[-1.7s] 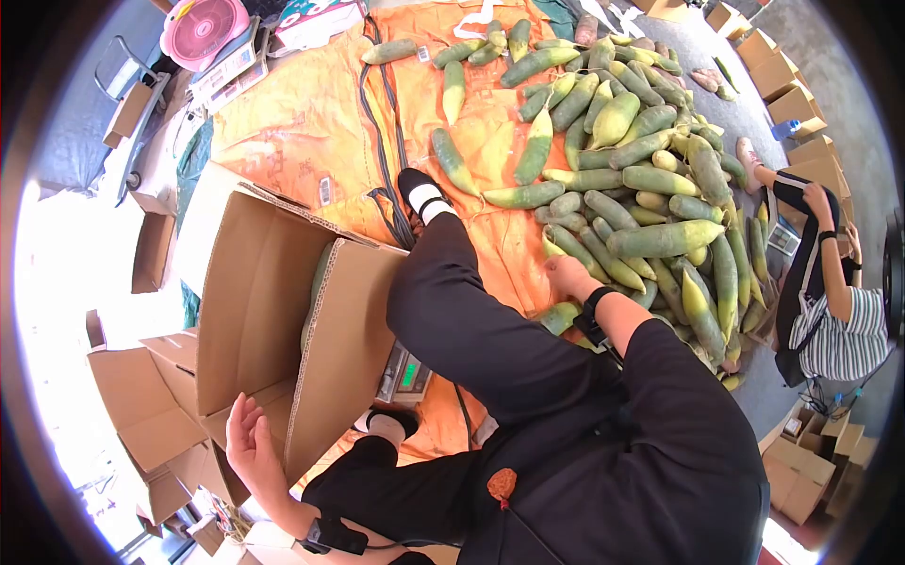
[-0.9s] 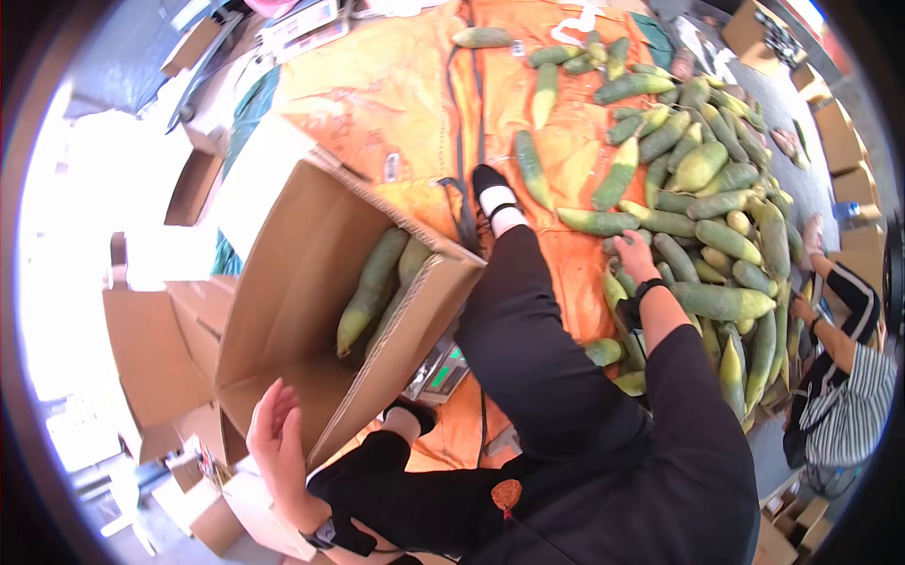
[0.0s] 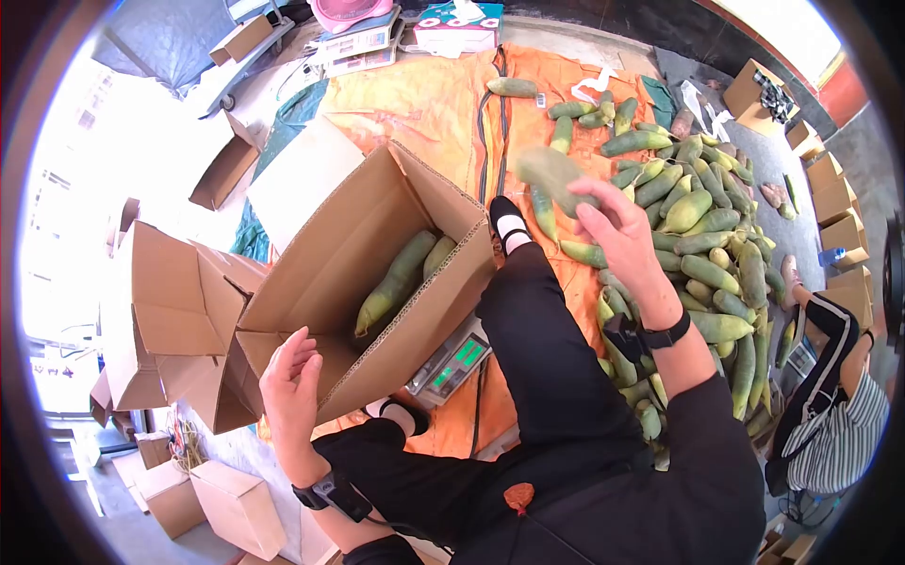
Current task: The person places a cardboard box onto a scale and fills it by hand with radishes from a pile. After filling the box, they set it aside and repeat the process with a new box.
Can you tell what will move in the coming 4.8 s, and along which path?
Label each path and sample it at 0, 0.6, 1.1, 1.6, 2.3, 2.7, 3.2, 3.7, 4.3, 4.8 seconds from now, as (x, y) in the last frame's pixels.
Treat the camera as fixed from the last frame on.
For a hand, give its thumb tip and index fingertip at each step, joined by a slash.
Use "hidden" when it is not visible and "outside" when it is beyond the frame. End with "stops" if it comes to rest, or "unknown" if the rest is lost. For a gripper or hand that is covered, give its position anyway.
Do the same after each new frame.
short grey-green radish: (554, 177) (505, 204) (469, 226) (469, 226) (469, 226) (469, 226) hidden hidden hidden hidden
green radish with pale tapered tip: (543, 212) (543, 212) (543, 212) (543, 212) (537, 206) (591, 240) (409, 162) hidden hidden hidden
left hand: (313, 357)/(304, 331) (317, 361)/(309, 334) (316, 364)/(310, 334) (317, 366)/(313, 332) (322, 360)/(313, 332) (318, 364)/(306, 335) (314, 365)/(300, 331) (322, 370)/(284, 320) (305, 356)/(294, 329) (306, 352)/(296, 327)
right hand: (582, 207)/(571, 189) (436, 252)/(422, 237) (568, 238)/(567, 236) (550, 269)/(551, 265) (567, 230)/(573, 222) (600, 182)/(605, 176) (385, 29)/outside (334, 251)/(325, 244) (595, 280)/(593, 280) (664, 345)/(663, 346)

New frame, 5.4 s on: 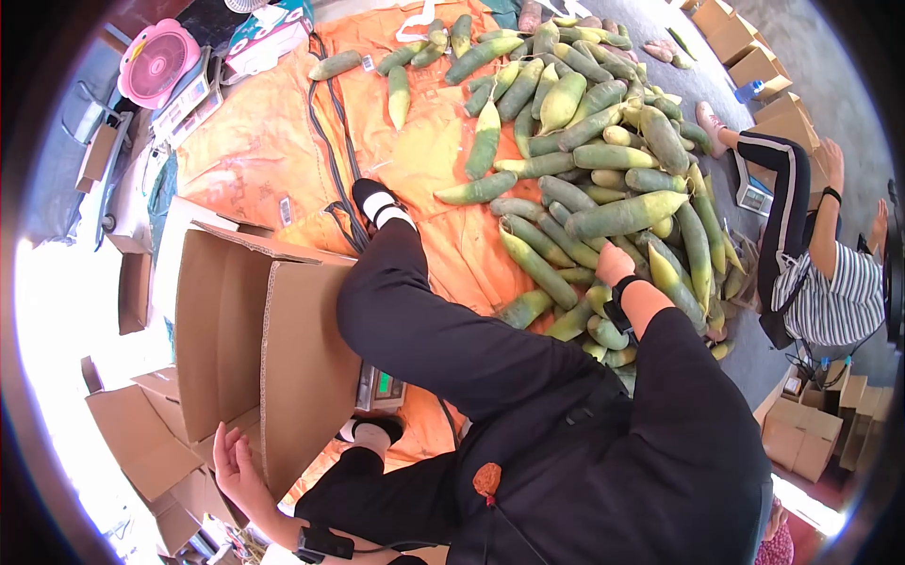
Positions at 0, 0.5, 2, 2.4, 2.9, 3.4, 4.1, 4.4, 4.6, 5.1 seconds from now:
long green radish: (568, 240) (564, 239) (188, 428) (185, 418) (254, 393) hidden hidden hidden hidden hidden
long pale green radish: hidden hidden hidden hidden hidden (579, 245) (579, 245) (579, 245) (576, 245) (556, 244)
left hand: (237, 442)/(221, 424) (242, 444)/(225, 423) (203, 470)/(176, 435) (209, 457)/(171, 441) (234, 427)/(205, 402) (230, 434)/(210, 414) (238, 433)/(219, 412) stops
right hand: (599, 267)/(607, 251) (583, 274)/(593, 273) (243, 486)/(259, 486) (295, 428)/(285, 429) (494, 255)/(497, 253) (595, 267)/(595, 254) (593, 266)/(599, 255) (592, 268)/(598, 256) (594, 267)/(598, 257) (561, 259)/(551, 256)

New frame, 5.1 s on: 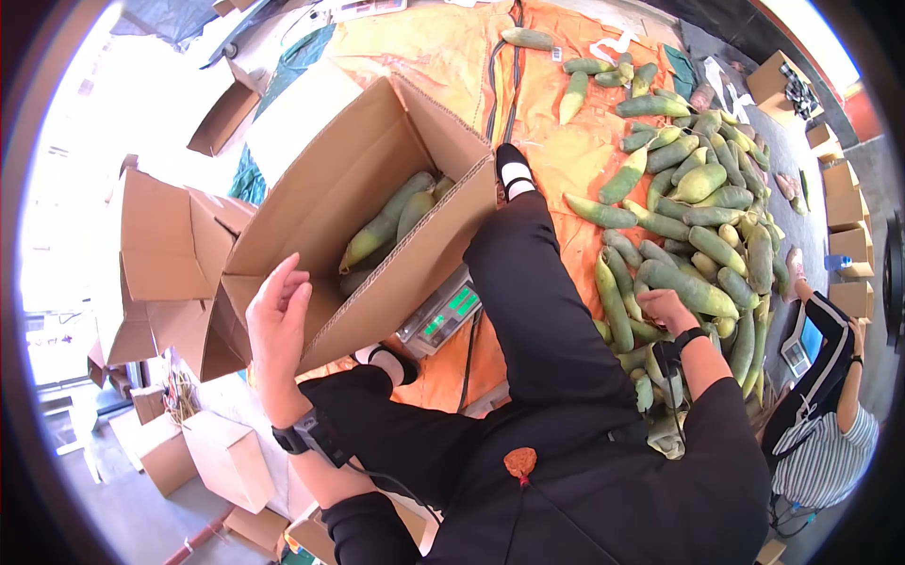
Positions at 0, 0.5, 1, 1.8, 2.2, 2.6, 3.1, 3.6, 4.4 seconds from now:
long pale green radish: (643, 292) (615, 161) (320, 279) (348, 267) (360, 262) (360, 262) (360, 262) hidden hidden
long curved yellow-green radish: (614, 304) (614, 304) (614, 304) (614, 304) (614, 304) (604, 290) (599, 224) (349, 157) (377, 245)
left hand: (303, 287)/(295, 258) (286, 281)/(274, 250) (308, 302)/(274, 251) (291, 282)/(285, 257) (297, 275)/(289, 251) (301, 278)/(294, 254) (296, 283)/(288, 256) (312, 296)/(273, 230) (291, 276)/(266, 242)
right hand: (644, 306)/(637, 299) (654, 231)/(641, 209) (333, 278)/(314, 286) (610, 297)/(613, 295) (610, 322)/(611, 318) (603, 320)/(600, 317) (606, 237)/(598, 223) (341, 227)/(336, 116) (463, 128)/(455, 111)

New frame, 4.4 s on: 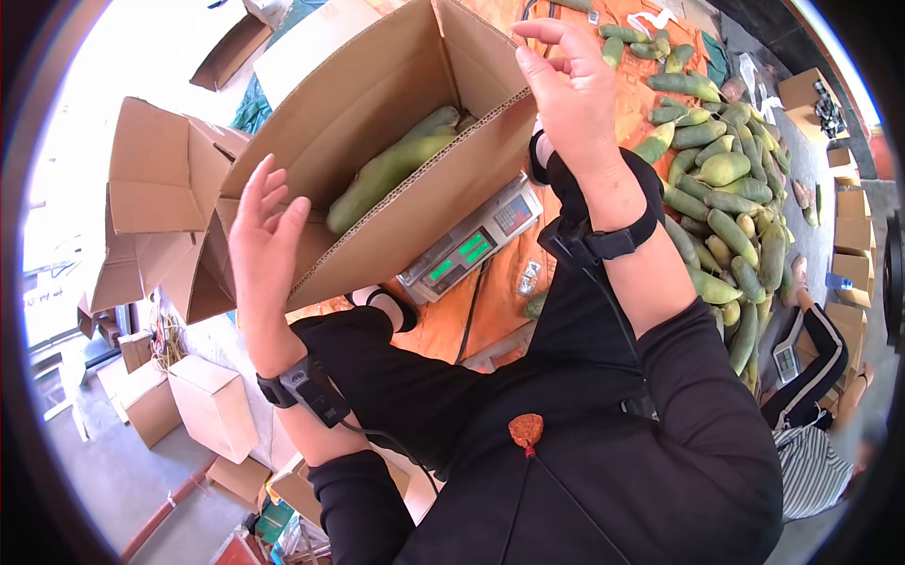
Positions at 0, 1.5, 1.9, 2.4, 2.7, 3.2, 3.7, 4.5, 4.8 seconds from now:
thick dark green radish: (639, 239) (639, 239) (639, 239) (627, 228) (632, 230) (642, 233) (683, 70) (373, 160) (384, 142)
left hand: (299, 199)/(272, 159) (290, 194)/(288, 172) (296, 196)/(289, 176) (269, 198)/(268, 176) (285, 196)/(283, 172) (296, 198)/(291, 172) (291, 201)/(286, 169) (326, 216)/(307, 178) (303, 194)/(281, 151)
right hand: (525, 53)/(518, 34) (659, 140)/(656, 132) (628, 242)/(627, 238) (619, 241)/(631, 219) (609, 253)/(611, 240) (633, 238)/(645, 218) (745, 89)/(750, 70) (454, 69)/(448, 36) (504, 62)/(500, 39)

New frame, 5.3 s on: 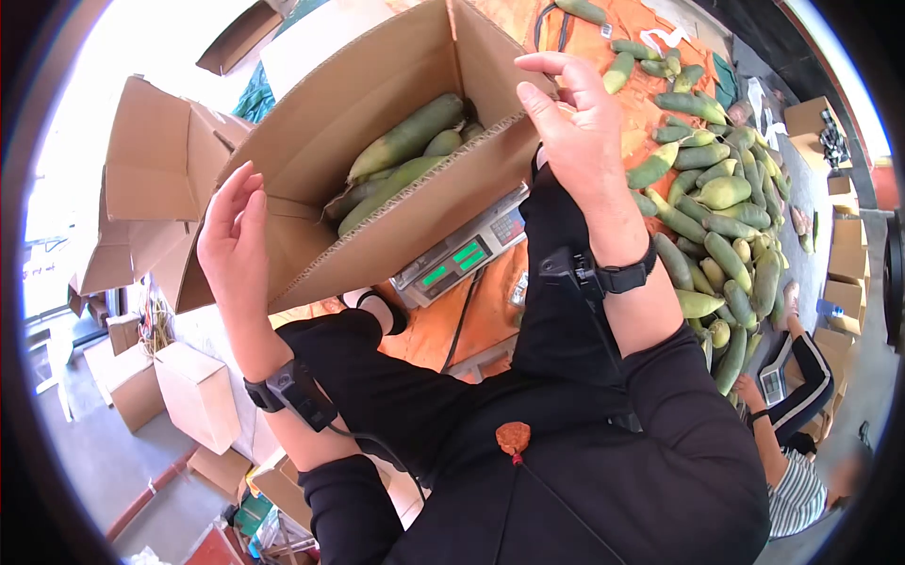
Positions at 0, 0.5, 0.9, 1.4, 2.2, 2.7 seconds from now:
left hand: (255, 194)/(247, 168) (267, 195)/(261, 168) (282, 191)/(277, 164) (287, 193)/(282, 166) (267, 205)/(261, 178) (240, 209)/(223, 182)
right hand: (523, 89)/(521, 67) (522, 92)/(525, 72) (526, 91)/(530, 70) (561, 89)/(569, 73) (570, 103)/(571, 86) (567, 95)/(560, 83)

